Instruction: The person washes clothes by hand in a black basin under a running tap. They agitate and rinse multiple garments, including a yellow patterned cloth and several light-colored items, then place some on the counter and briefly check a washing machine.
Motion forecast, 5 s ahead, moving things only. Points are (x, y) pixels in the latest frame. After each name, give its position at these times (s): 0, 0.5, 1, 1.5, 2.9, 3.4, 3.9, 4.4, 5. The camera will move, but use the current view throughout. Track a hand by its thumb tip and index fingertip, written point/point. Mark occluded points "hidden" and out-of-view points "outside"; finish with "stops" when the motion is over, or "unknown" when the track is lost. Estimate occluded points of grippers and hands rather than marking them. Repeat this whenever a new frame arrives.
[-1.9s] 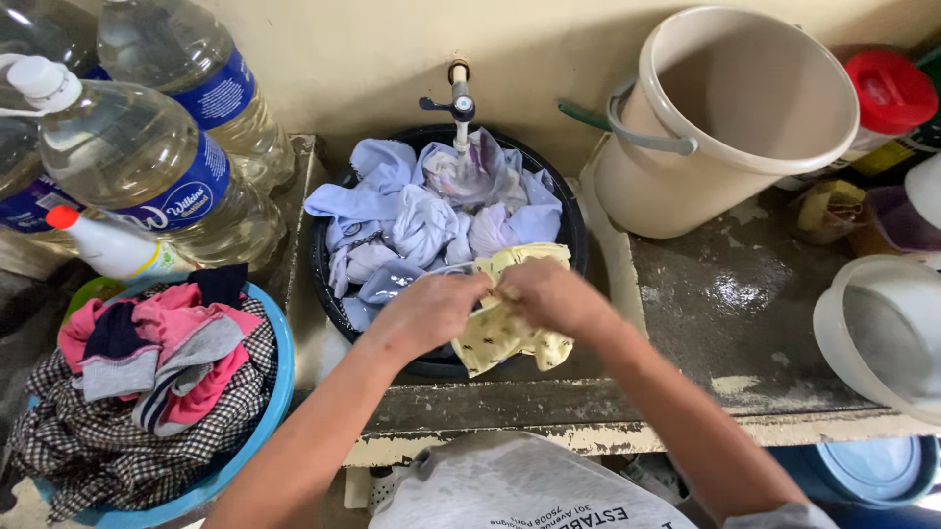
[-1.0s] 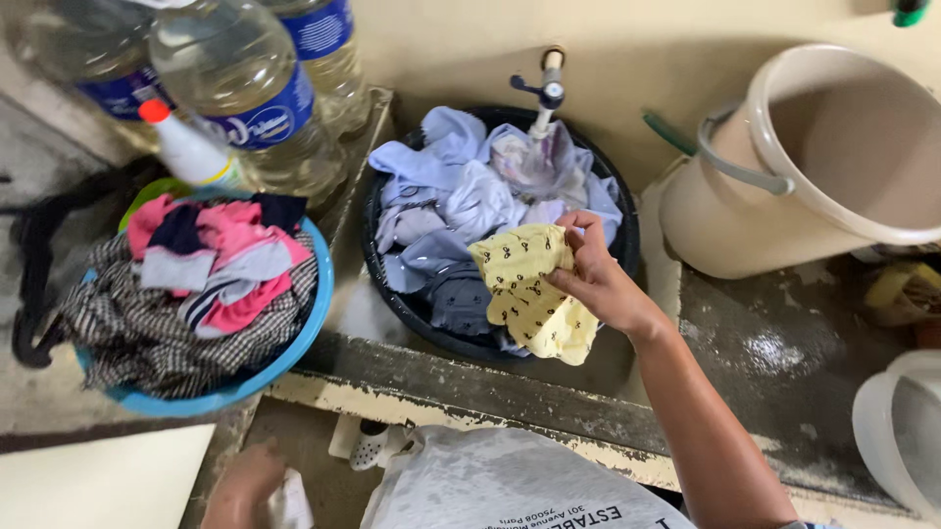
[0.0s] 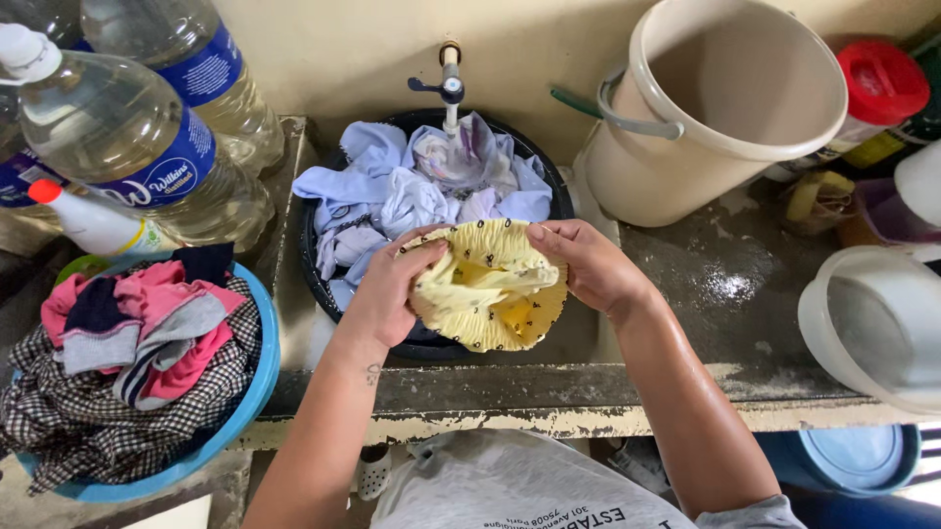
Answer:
yellow patterned shorts: (488, 285) (464, 289) (459, 260) (464, 61) hidden hidden hidden (509, 263) (509, 263)
dark gray drawstring shorts: (410, 303) (410, 303) (410, 303) (410, 303) (461, 305) (455, 246) stops
left hand: (437, 248)/(449, 237) (382, 241)/(405, 245) (372, 229)/(382, 211) outside (429, 293)/(428, 291) (387, 202)/(357, 179) (419, 260)/(410, 256) (434, 261)/(414, 223) (420, 254)/(427, 247)
right hand: (536, 228)/(508, 240) (532, 241)/(513, 251) (531, 241)/(516, 219) outside (468, 254)/(466, 249) (464, 229)/(468, 191) (452, 277)/(456, 269) (477, 208)/(482, 187) (488, 244)/(479, 230)

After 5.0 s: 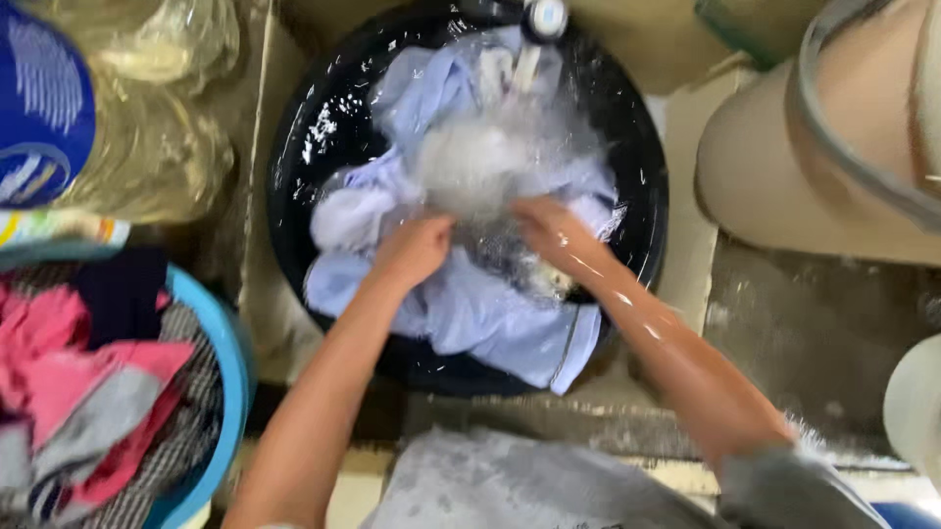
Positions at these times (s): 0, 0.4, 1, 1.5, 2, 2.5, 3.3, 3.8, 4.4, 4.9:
black basin: (468, 198) (470, 204) (462, 215) (471, 193) (480, 210) (473, 222) stops
light blue garment with dark trim: (470, 316) (470, 316) (470, 316) (470, 316) (470, 316) (470, 316) (461, 334) (544, 305) (461, 272) (444, 267)
left hand: (438, 240)/(448, 225) (354, 318)/(288, 297) (350, 318)/(317, 289) (367, 309)/(318, 298) (372, 443)/(316, 410) (362, 461)/(347, 437) (485, 363)/(469, 306) (304, 267)/(314, 222) (407, 285)/(397, 255) (458, 308)/(449, 270)
right hand: (532, 231)/(522, 206) (604, 312)/(605, 308) (592, 308)/(600, 302) (600, 294)/(610, 279) (592, 299)/(606, 293) (585, 327)/(585, 320) (470, 338)/(457, 317) (870, 452)/(790, 379) (499, 310)/(492, 275) (481, 283)/(476, 273)

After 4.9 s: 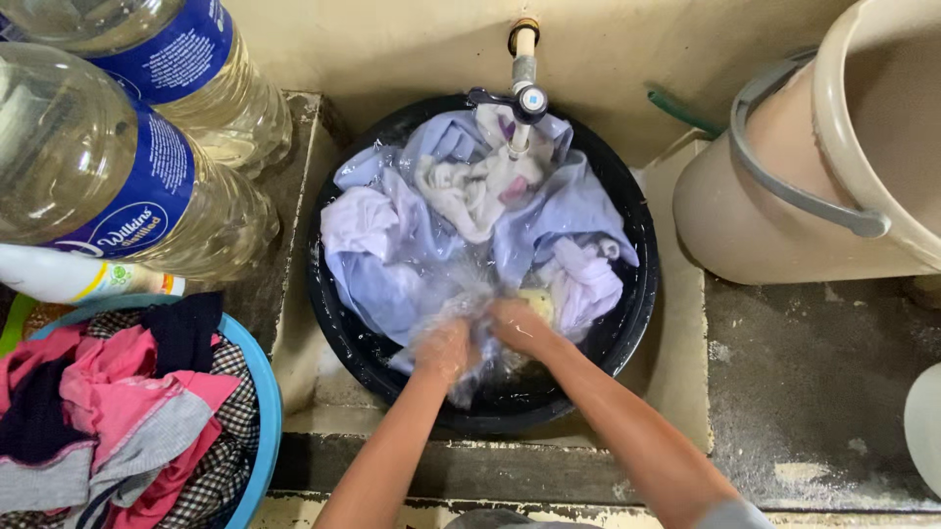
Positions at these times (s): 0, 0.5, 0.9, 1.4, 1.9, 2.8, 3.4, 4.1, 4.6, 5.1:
light blue garment with dark trim: (456, 316) (443, 335) (541, 306) (521, 354) (480, 316) (618, 403) (521, 350) (491, 345) (561, 363) outside
left hand: (470, 351)/(460, 318) (486, 355)/(466, 296) (482, 305)/(470, 281) (467, 327)/(471, 279) (479, 358)/(476, 315) (519, 301)/(495, 265) (479, 335)/(485, 283) (454, 330)/(463, 308) (427, 302)/(455, 261) (489, 326)/(539, 306)
right hand: (491, 331)/(485, 322) (467, 324)/(466, 312) (735, 315)/(668, 303) (576, 316)/(564, 307) (492, 341)/(489, 331) (860, 349)/(773, 315) (543, 352)/(538, 291) (474, 401)/(513, 316) (576, 274)/(595, 232) (603, 432)/(573, 358)

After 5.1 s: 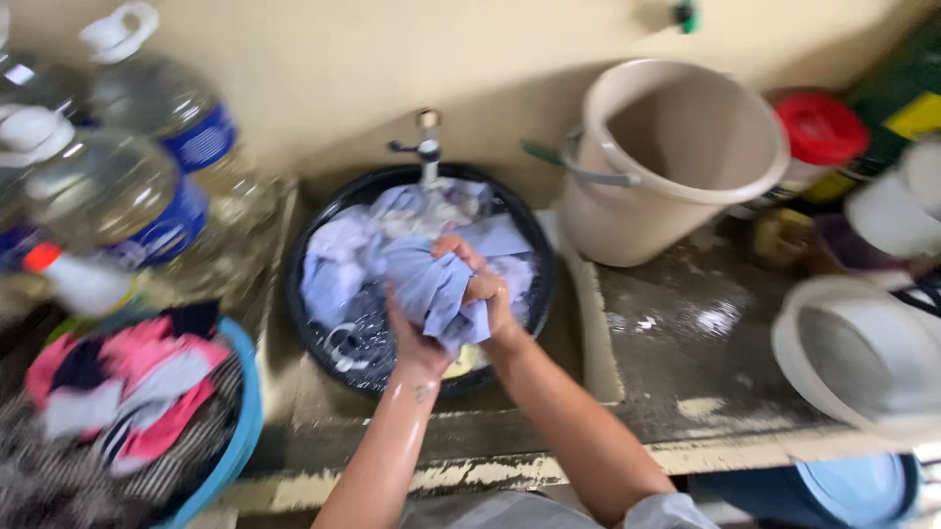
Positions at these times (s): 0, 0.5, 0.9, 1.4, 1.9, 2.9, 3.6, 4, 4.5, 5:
light blue garment with dark trim: (434, 291) (454, 251) (466, 305) (463, 323) (575, 345) (677, 377) stops
light blue garment: (497, 238) (497, 238) (497, 238) (497, 238) (497, 238) (492, 264) (559, 123) (487, 224) (436, 289) (435, 316)
dark gray drawstring shorts: (365, 331) (365, 331) (365, 331) (365, 331) (365, 331) (383, 315) (353, 299) stops
left hand: (406, 271)/(443, 262) (446, 256)/(420, 234) (481, 346)/(499, 308) (512, 360)/(512, 347) (540, 361)/(533, 332) (393, 369)/(383, 379) (488, 266)/(461, 233) (400, 218)/(420, 201) (413, 304)/(415, 299) (427, 340)/(421, 340)
right hand: (459, 288)/(439, 251) (511, 240)/(461, 240) (431, 293)/(410, 285) (435, 324)/(423, 333) (619, 320)/(607, 319) (458, 328)/(460, 322) (605, 24)/(588, 14) (602, 134)/(594, 142) (448, 361)/(441, 319) (451, 342)/(446, 323)

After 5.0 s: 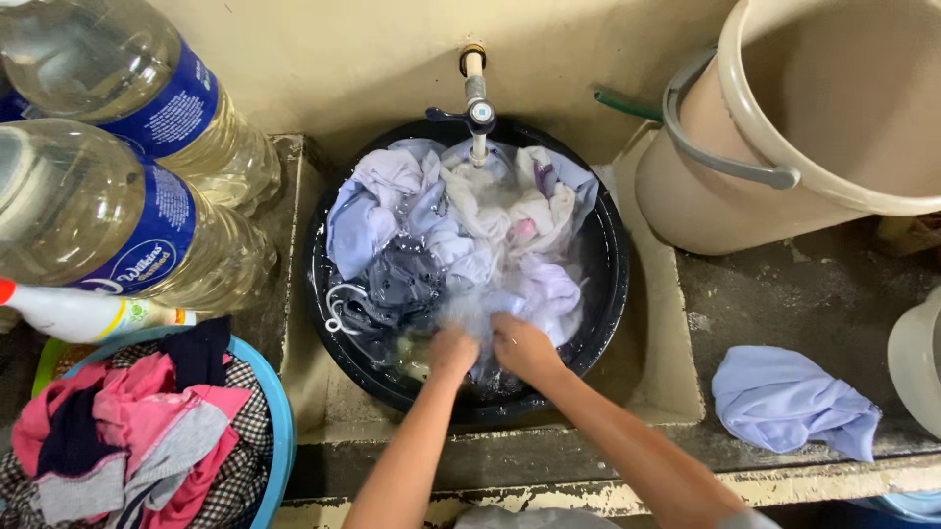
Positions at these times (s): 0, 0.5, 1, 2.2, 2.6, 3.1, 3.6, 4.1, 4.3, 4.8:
yellow patterned shorts: (416, 357) (416, 357) (416, 357) (416, 357) (416, 357) (416, 357) (416, 357) (438, 377) (437, 370) (411, 360)
light blue garment: (482, 313) (470, 305) (457, 349) (509, 337) (538, 362) (578, 359) (746, 340) (787, 344) stops
light blue shirt with badge: (573, 184) (573, 184) (573, 184) (573, 184) (573, 184) (573, 184) (573, 184) (573, 184) (573, 199) (570, 333)
left hand: (472, 336)/(463, 333) (413, 295)/(425, 276) (486, 344)/(490, 308) (499, 321)/(471, 294) (562, 380)/(559, 369) (559, 380)/(561, 355) (510, 382)/(511, 357) (460, 395)/(455, 353) (437, 380)/(439, 360) (425, 347)/(414, 323)
right hand: (501, 342)/(494, 319) (540, 309)/(535, 244) (494, 406)/(426, 326) (565, 295)/(511, 290) (509, 309)/(493, 308) (606, 308)/(584, 316) (772, 330)/(777, 324) (525, 264)/(520, 254) (568, 222)/(569, 188) (556, 333)/(562, 311)

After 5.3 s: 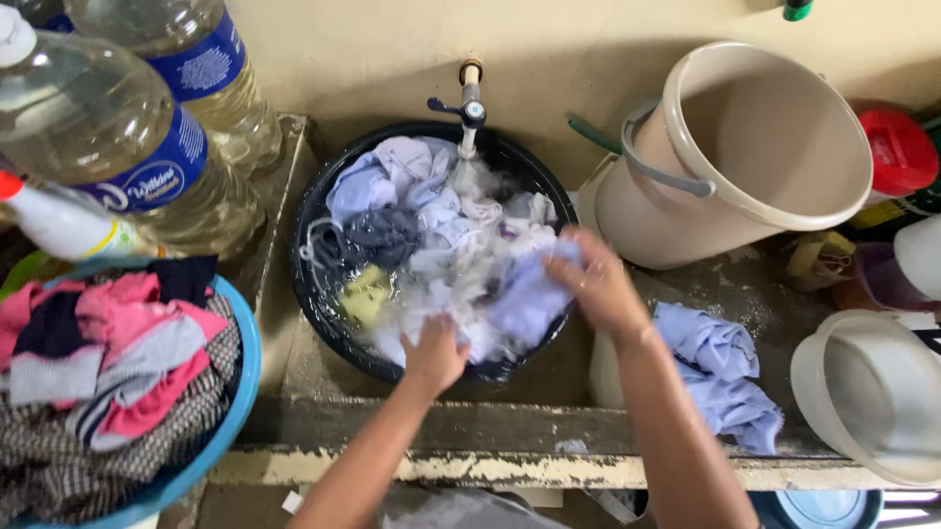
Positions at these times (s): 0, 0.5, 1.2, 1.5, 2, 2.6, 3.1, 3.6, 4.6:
light blue shirt with badge: (532, 291) (600, 173) (444, 307) (439, 315) (466, 262) (443, 318) (482, 291) (538, 343) (685, 357)
left hand: (470, 343)/(449, 308) (532, 275)/(521, 252) (443, 365)/(443, 317) (442, 345)/(435, 325) (410, 252)/(451, 236) (431, 296)/(474, 283) (451, 268)/(463, 259) (546, 384)/(561, 369) (640, 397)/(681, 401)
right hand: (545, 260)/(547, 245) (772, 91)/(797, 73) (461, 351)/(460, 324) (463, 349)/(461, 345) (481, 298)/(498, 244) (443, 361)/(412, 285) (551, 316)/(498, 283) (502, 284)/(462, 301) (730, 329)/(707, 336)

